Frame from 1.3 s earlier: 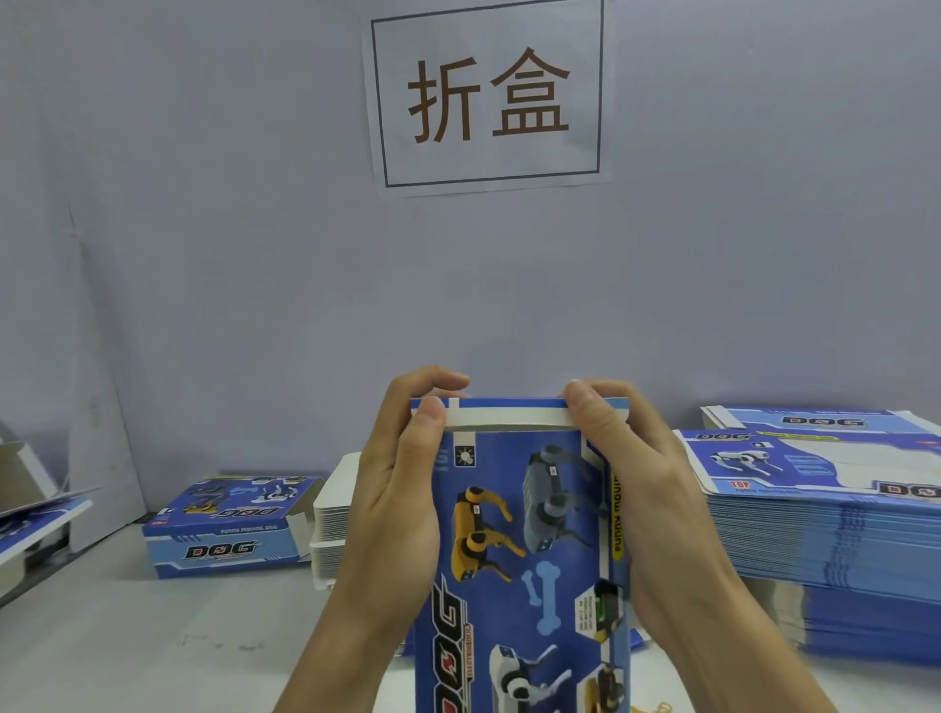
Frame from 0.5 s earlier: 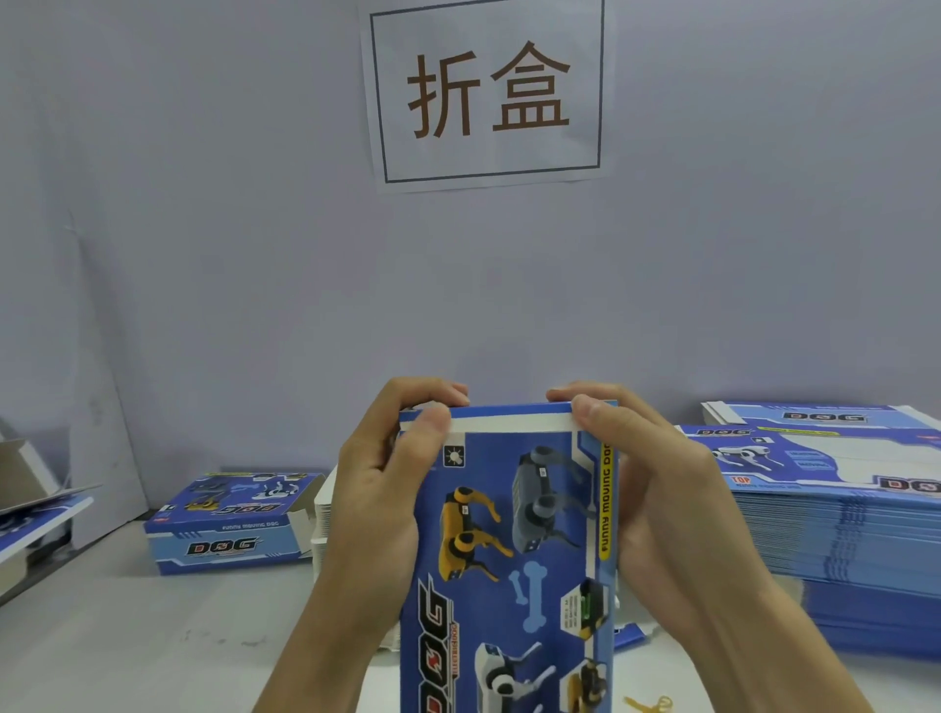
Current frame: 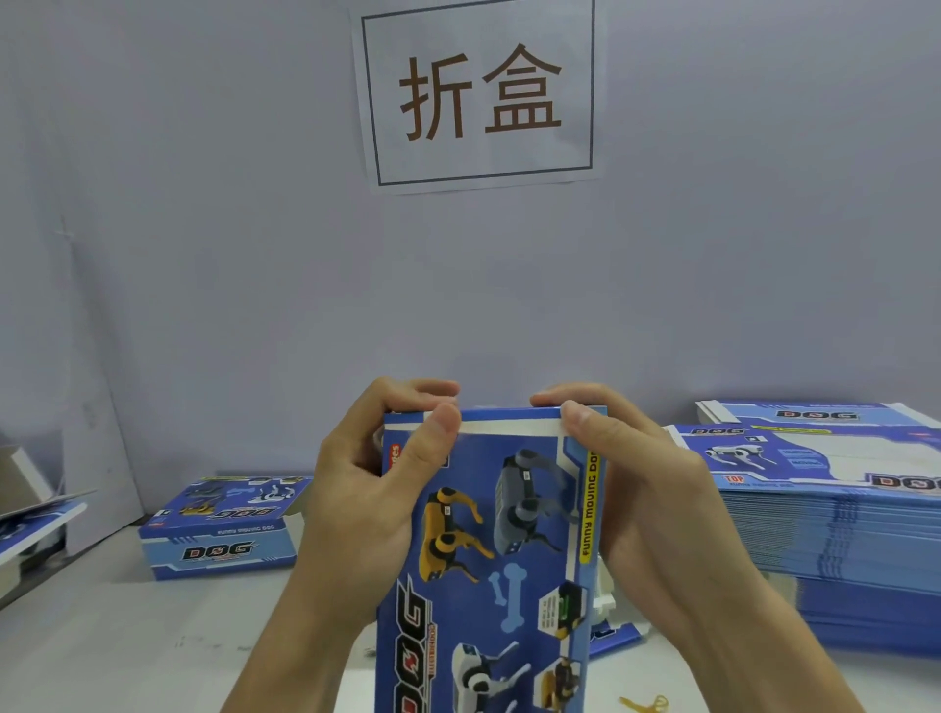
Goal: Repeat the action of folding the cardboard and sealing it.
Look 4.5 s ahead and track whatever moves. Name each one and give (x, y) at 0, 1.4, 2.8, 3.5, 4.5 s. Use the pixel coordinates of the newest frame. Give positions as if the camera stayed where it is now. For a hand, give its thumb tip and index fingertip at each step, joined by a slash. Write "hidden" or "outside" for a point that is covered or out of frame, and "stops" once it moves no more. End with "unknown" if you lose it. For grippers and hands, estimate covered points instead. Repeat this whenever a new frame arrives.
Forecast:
blue robot dog box: (493, 566) (507, 558) (486, 529) (513, 574) (536, 539)
left hand: (447, 406)/(448, 411) (459, 463)/(500, 407) (446, 403)/(387, 303) (420, 405)/(420, 365) (512, 537)/(492, 416)
right hand: (562, 419)/(535, 414) (498, 490)/(572, 322) (521, 458)/(553, 327) (594, 428)/(580, 357) (696, 368)/(617, 374)

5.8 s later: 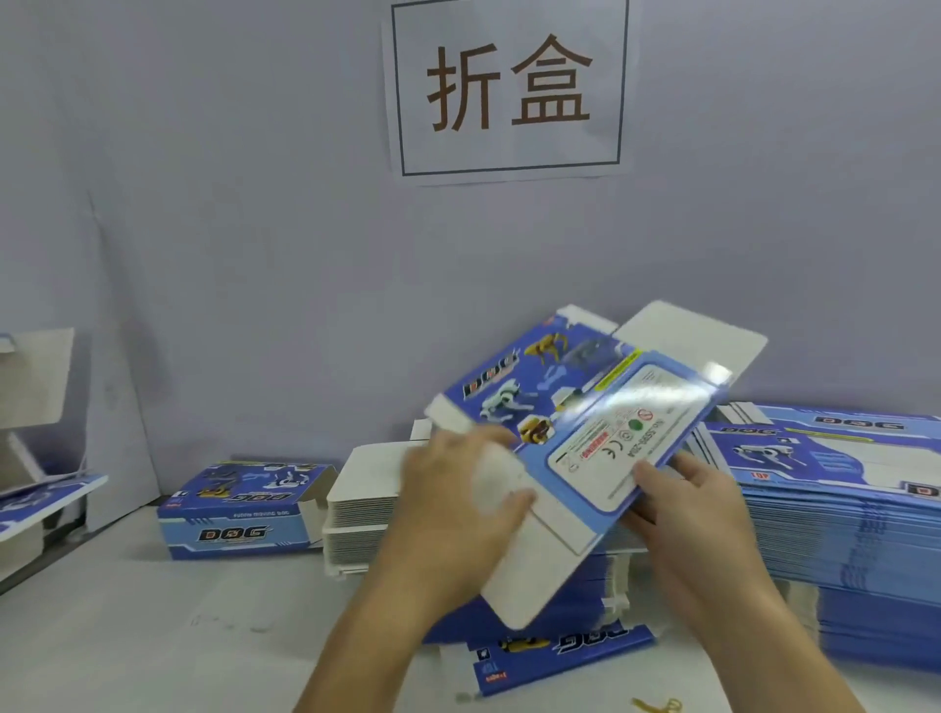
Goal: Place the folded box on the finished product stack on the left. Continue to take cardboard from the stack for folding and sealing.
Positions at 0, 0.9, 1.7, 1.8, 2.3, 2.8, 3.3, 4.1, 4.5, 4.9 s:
blue robot dog box: (588, 426) (655, 380) (552, 371) (575, 363) (605, 342) (434, 346) (585, 439) (525, 519) (543, 555) (546, 548)
blue robot dog box: hidden (589, 328) (524, 577) (526, 577) (510, 624) stops
left hand: (532, 477)/(511, 420) (561, 472)/(549, 486) (519, 450)/(553, 385) (536, 446)/(579, 382) (525, 447)/(579, 373) (442, 363)/(442, 345) (551, 502)/(559, 445) (466, 376)/(468, 333) (475, 396)/(490, 386) (455, 383)/(479, 393)
right hand: (631, 464)/(621, 443) (539, 471)/(662, 359) (547, 479)/(585, 376) (563, 464)/(617, 362) (649, 460)/(667, 335) (544, 457)/(530, 351) (664, 382)/(721, 264) (523, 457)/(573, 348) (621, 392)/(601, 356) (624, 359)/(563, 371)

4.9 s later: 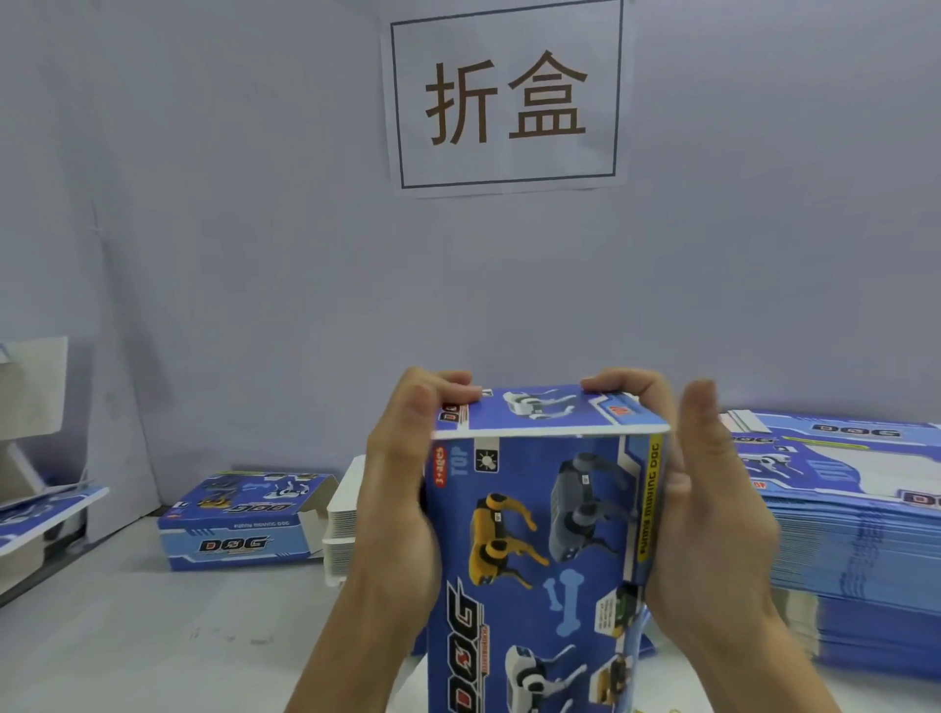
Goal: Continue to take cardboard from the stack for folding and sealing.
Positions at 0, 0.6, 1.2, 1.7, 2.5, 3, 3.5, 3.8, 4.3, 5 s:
blue robot dog box: (544, 559) (524, 550) (520, 554) (520, 563) (530, 570) (517, 548) (496, 378) (561, 465) (556, 558) (536, 568)
left hand: (453, 398)/(478, 406) (467, 394)/(486, 400) (449, 378)/(492, 413) (503, 405)/(486, 408) (483, 405)/(508, 412) (483, 397)/(475, 394) (378, 395)/(366, 391) (436, 387)/(399, 346) (479, 405)/(503, 419) (455, 419)/(466, 420)
right hand: (619, 372)/(559, 383) (615, 407)/(576, 408) (607, 382)/(581, 427) (566, 408)/(564, 415) (589, 419)/(578, 424) (621, 413)/(601, 354) (523, 429)/(503, 421) (604, 437)/(614, 364) (649, 389)/(571, 406) (598, 414)/(556, 409)

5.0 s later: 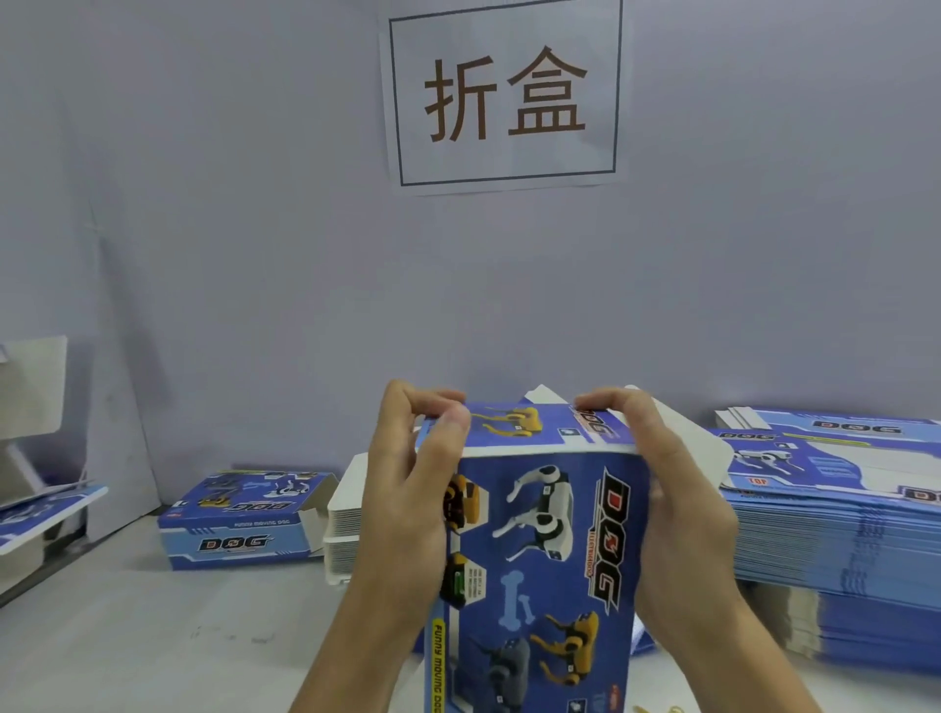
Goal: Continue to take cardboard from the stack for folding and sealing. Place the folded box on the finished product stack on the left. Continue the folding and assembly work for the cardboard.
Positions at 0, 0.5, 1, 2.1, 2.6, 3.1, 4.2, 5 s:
blue robot dog box: (537, 566) (527, 557) (544, 529) (101, 437) stops
blue robot dog box: hidden hidden hidden (537, 503) hidden hidden (585, 458) (451, 432)
left hand: (456, 416)/(467, 418) (474, 409)/(482, 410) (536, 522)/(477, 379) (515, 488)/(460, 463) unknown
right hand: (598, 412)/(557, 406) (591, 429)/(567, 407) (681, 394)/(620, 387) (597, 454)/(607, 459) unknown

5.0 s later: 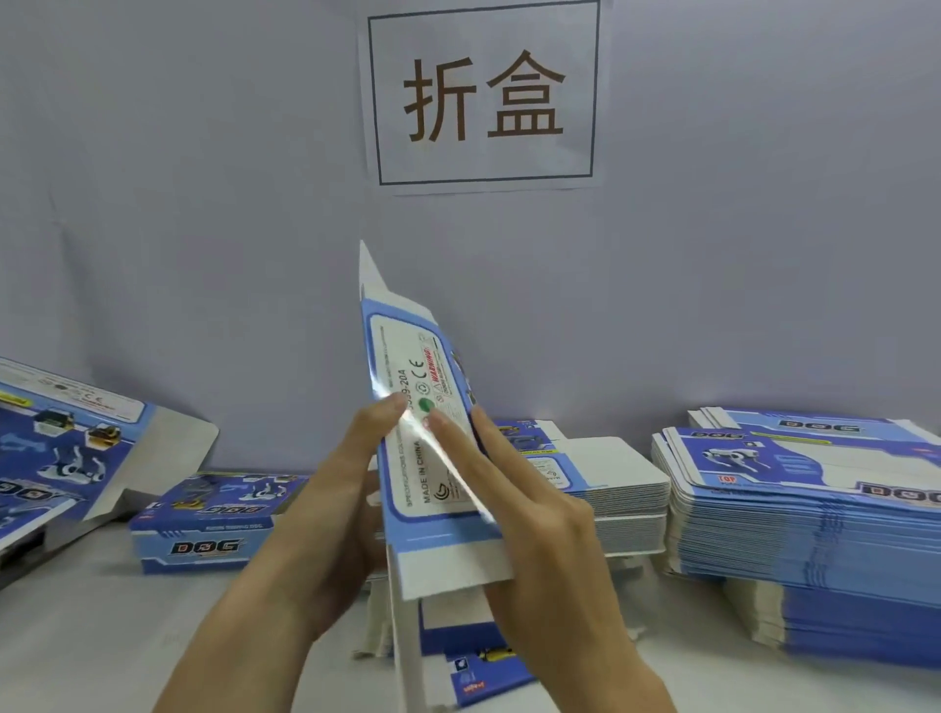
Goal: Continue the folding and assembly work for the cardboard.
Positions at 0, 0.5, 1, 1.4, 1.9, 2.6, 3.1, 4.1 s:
blue robot dog box: (426, 434) (434, 435) (530, 500) (559, 437) (542, 505) (522, 534) (538, 559) (518, 551)
left hand: (405, 391)/(442, 392) (394, 433)/(436, 437) (495, 557)/(517, 459) (453, 404)/(463, 346) (468, 450)/(489, 404) (495, 406)/(445, 322) (438, 371)/(468, 427) (433, 382)/(467, 379)
right hand: (456, 536)/(447, 408) (532, 495)/(541, 374) (606, 409)/(536, 409) (622, 390)/(631, 351) (620, 379)/(675, 271) (576, 417)/(606, 320) (575, 387)/(551, 448) (586, 420)/(551, 394)

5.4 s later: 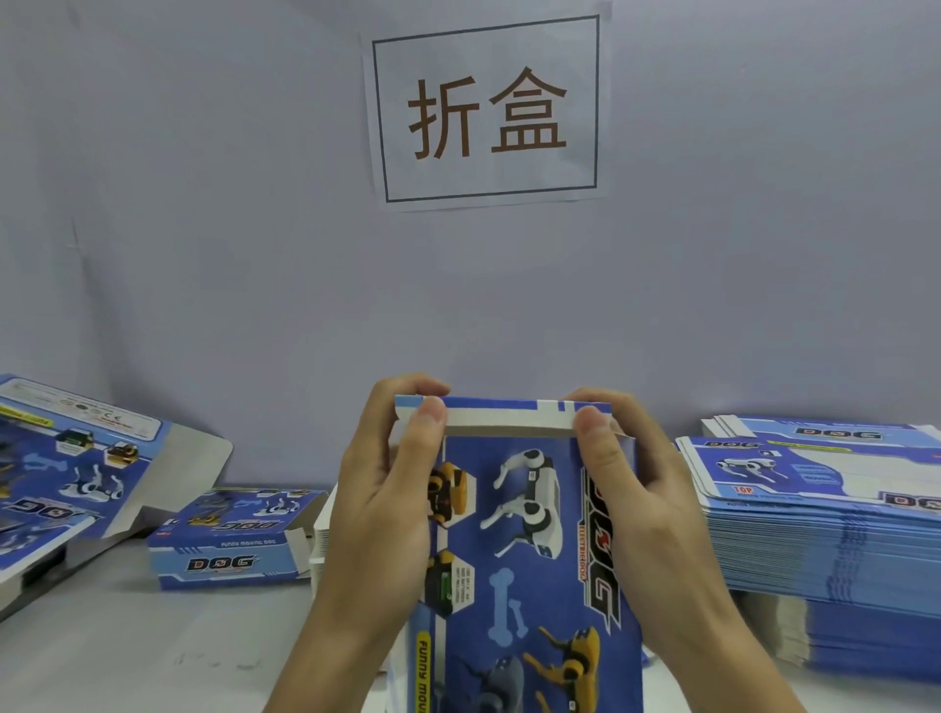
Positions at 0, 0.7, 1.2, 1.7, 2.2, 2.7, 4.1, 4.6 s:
blue robot dog box: (522, 559) (531, 572) (552, 583) (558, 587) (534, 586) (313, 411) (484, 580) (518, 595)
left hand: (441, 400)/(455, 401) (432, 405)/(459, 385) (455, 417)/(496, 424) (466, 423)/(523, 442) (512, 456)/(504, 439) (177, 413)/(169, 435) (440, 410)/(421, 353) (430, 418)/(467, 460)
right hand: (582, 395)/(567, 409) (597, 444)/(552, 441) (615, 433)/(571, 442) (617, 430)/(579, 446) (620, 416)/(569, 432) (524, 515)/(520, 601) (521, 521)/(566, 373) (599, 421)/(537, 452)

